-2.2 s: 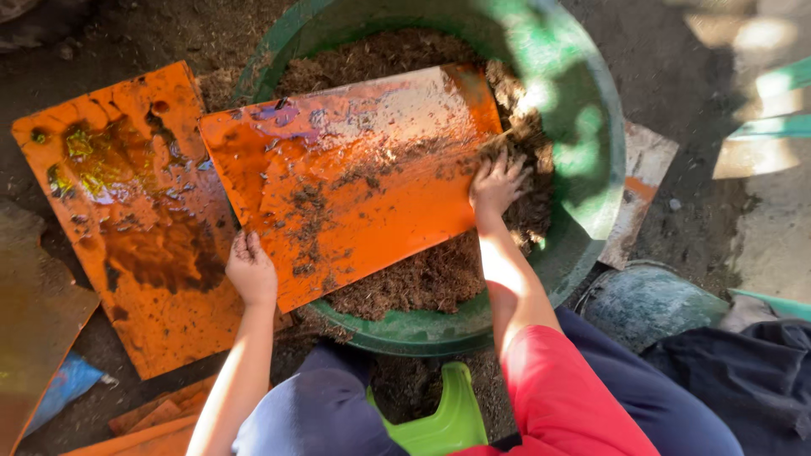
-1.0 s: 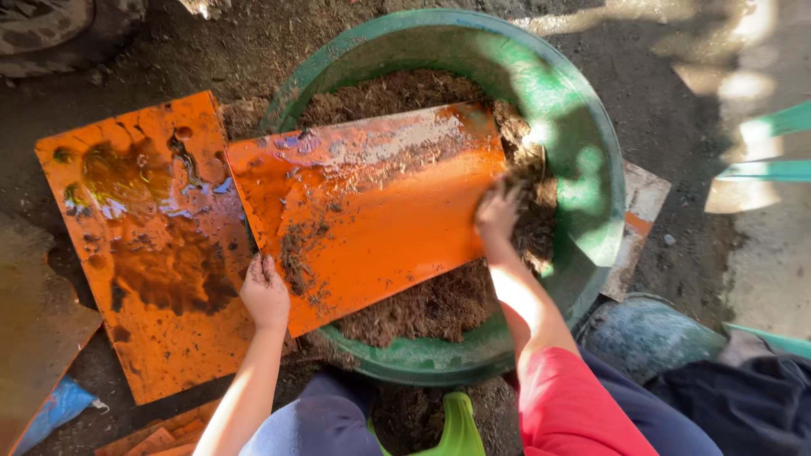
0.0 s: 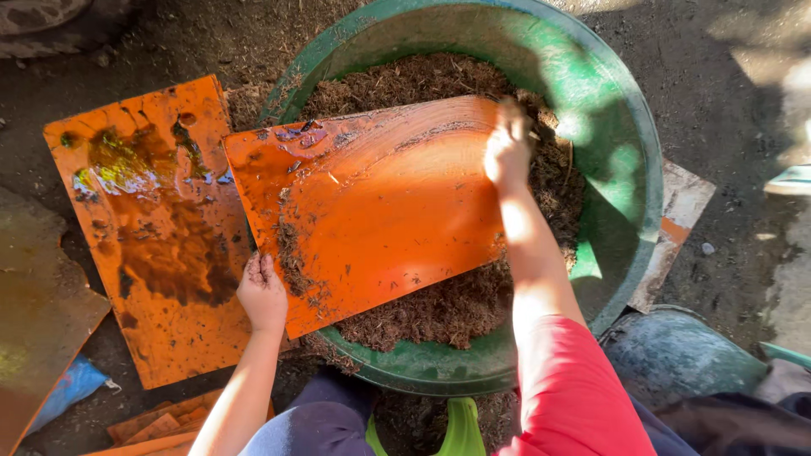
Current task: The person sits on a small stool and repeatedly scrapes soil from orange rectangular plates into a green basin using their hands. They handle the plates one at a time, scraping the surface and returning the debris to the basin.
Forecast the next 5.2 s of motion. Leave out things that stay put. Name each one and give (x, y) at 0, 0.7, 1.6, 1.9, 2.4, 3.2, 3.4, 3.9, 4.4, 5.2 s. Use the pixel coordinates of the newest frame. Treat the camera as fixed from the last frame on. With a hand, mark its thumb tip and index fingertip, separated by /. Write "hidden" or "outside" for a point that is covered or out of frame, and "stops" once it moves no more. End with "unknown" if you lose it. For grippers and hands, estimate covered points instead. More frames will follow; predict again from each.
orange rectangular plate: (371, 206) (392, 195) (398, 193) (397, 194) (403, 193) (401, 201) (407, 203) (409, 198) (402, 201) (387, 213)
handful of brown soil: (512, 120) (465, 289) (414, 284) (422, 288) (355, 233) (353, 108) (479, 116) (285, 129) (324, 118) (475, 113)
left hand: (267, 257)/(260, 254) (288, 230)/(284, 226) (287, 225)/(282, 219) (290, 226)/(287, 221) (293, 231)/(291, 226) (289, 249)/(289, 240) (292, 253)/(290, 244) (292, 246)/(289, 236) (287, 250)/(283, 239) (278, 260)/(273, 250)
right hand: (499, 128)/(508, 104) (445, 289)/(453, 270) (417, 295)/(395, 264) (432, 296)/(411, 272) (347, 264)/(334, 218) (346, 121)/(350, 93) (450, 101)/(467, 94) (271, 154)/(264, 124) (315, 126)/(318, 96) (461, 111)/(475, 97)

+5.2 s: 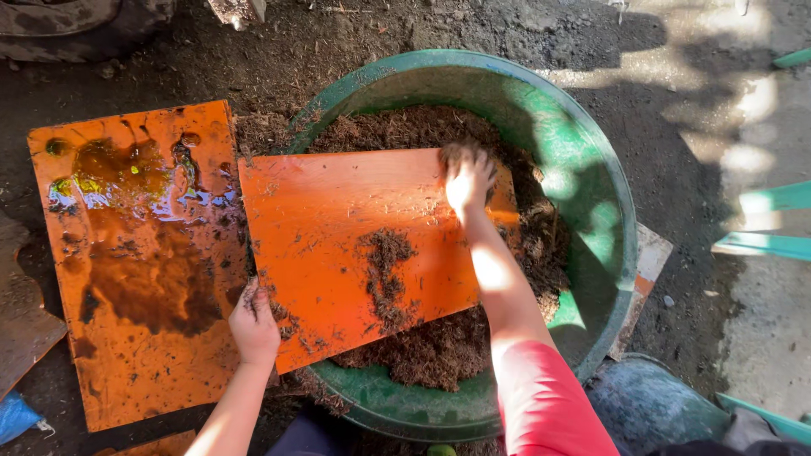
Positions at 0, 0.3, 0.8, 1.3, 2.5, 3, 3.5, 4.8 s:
orange rectangular plate: (376, 248) (372, 250) (381, 237) (391, 232) (374, 230) (374, 231) (368, 232) (386, 219)
handful of brown soil: (465, 162) (506, 163) (477, 218) (296, 221) (422, 232) (398, 201) (502, 203) (306, 300)
left hand: (261, 289)/(255, 279) (251, 296)/(246, 287) (260, 278)/(261, 267) (259, 263)/(273, 270) (235, 281)/(246, 299) (236, 283)/(246, 303) (231, 288)/(242, 306) (209, 249)/(270, 254)
right hand: (453, 159)/(465, 148) (493, 144)/(511, 141) (459, 212)/(474, 201) (273, 250)/(270, 225) (371, 222)/(383, 219) (359, 201)/(383, 173) (464, 203)/(470, 184) (273, 350)/(250, 329)

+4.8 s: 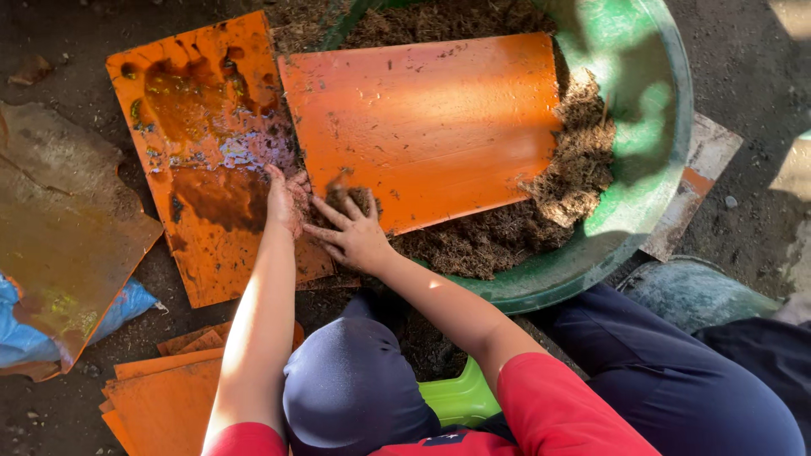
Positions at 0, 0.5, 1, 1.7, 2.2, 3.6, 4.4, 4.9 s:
orange rectangular plate: (422, 130) (406, 130) (282, 96) (390, 46) outside (394, 144) (386, 148) (386, 157)
handful of brown soil: (351, 205) (538, 169) hidden hidden hidden (395, 185) (371, 204) (494, 94)
left hand: (264, 163)/(317, 170) (301, 164)/(303, 170) (119, 108)/(128, 115) unknown
right hand: (326, 248)/(305, 229) (520, 164)/(527, 133) (513, 180)/(526, 157) (480, 217)/(495, 181) (481, 213)/(492, 181) (363, 205)/(366, 166) (350, 219)/(354, 185) (470, 99)/(500, 76)

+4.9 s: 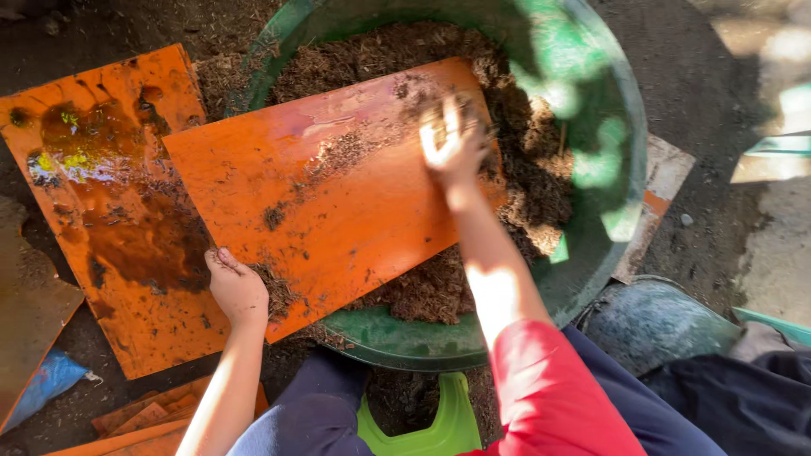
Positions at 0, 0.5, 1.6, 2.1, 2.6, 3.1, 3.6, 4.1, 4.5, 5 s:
orange rectangular plate: (340, 193) (345, 193) (354, 201) (352, 201) (342, 204) (346, 190) (365, 170) (366, 170) (372, 170) (378, 177)
handful of brown soil: (450, 120) (357, 186) (479, 101) (270, 174) (467, 79) (500, 201) (481, 247) (340, 254) (325, 240) (250, 152)
left hand: (222, 247)/(232, 256) (229, 245)/(234, 252) (239, 244)/(245, 249) (237, 244)/(239, 246) (225, 250)/(231, 257) (235, 230)/(237, 232) (223, 215)/(236, 205) (224, 243)/(252, 208) (233, 246)/(257, 216) (231, 251)/(242, 237)
right hand: (425, 127)/(456, 100) (330, 203)/(340, 167) (467, 92)/(490, 82) (267, 195)/(265, 148) (454, 81)/(461, 71) (484, 203)/(500, 190) (462, 261)/(476, 237) (354, 287)/(326, 265) (304, 291)/(281, 268) (238, 193)/(212, 170)

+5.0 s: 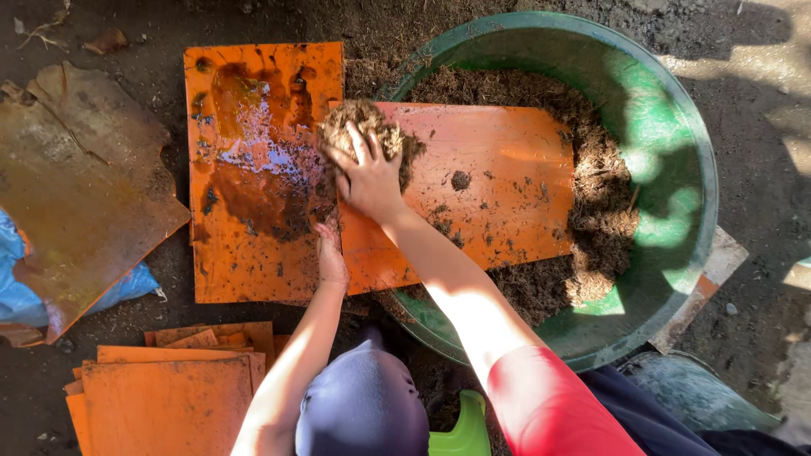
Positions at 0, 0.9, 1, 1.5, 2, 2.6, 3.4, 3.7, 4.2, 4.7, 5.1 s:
orange rectangular plate: (454, 193) (448, 199) (445, 197) (439, 196) (442, 190) (426, 184) (367, 185) (355, 186) (363, 198) (360, 201) (353, 207)
handful of brown soil: (364, 139) (403, 138) (381, 161) (522, 208) (394, 179) (469, 230) (425, 221) (532, 243) (416, 195) (442, 194) (471, 218)
left hand: (314, 219)/(318, 213) (312, 219)/(333, 230) (307, 221)/(330, 219) (305, 230)/(329, 210) (294, 226)/(323, 208) (314, 206)/(322, 195) (248, 216)/(235, 209) (230, 209)/(223, 198) (234, 209)/(225, 195) (234, 214)/(224, 208) (231, 218)/(221, 211)
right hand: (341, 170)/(329, 145) (382, 147)/(394, 116) (351, 167)/(367, 137) (505, 200)/(515, 182) (369, 196)/(368, 166) (451, 229)/(452, 215) (415, 241)/(421, 209) (513, 229)/(535, 215) (408, 211)/(397, 188) (428, 200)/(426, 194) (478, 139)/(492, 120)

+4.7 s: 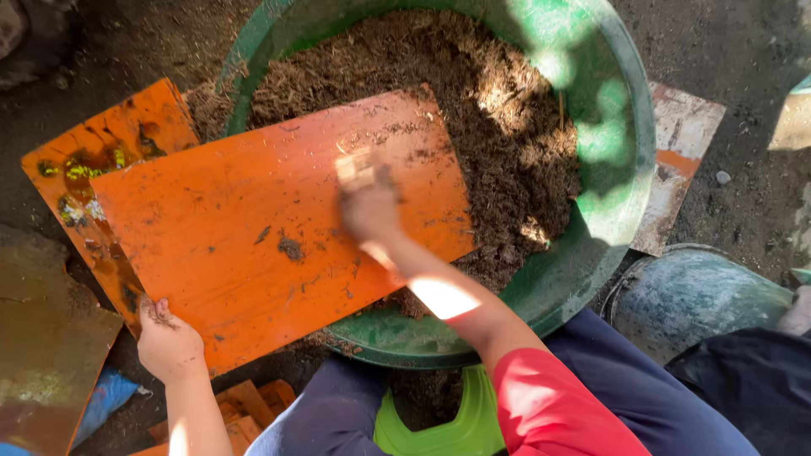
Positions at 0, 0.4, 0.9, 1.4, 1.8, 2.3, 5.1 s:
orange rectangular plate: (289, 224) (287, 233) (303, 217) (313, 193) (320, 189) (316, 194) (104, 203)
handful of brown soil: (365, 184) (408, 195) (458, 208) (504, 220) (449, 214) (499, 155) hidden
left hand: (158, 302)/(149, 299) (158, 306)/(148, 301) (173, 287)/(165, 282) (191, 270)/(185, 265) (204, 270)/(198, 266) (203, 278)/(200, 274) outside
right hand: (351, 198)/(351, 190) (378, 108)/(385, 79) (476, 156)/(478, 138) (493, 234)/(494, 213) (436, 204)/(425, 209) (478, 154)/(485, 131) (469, 197)/(466, 153)

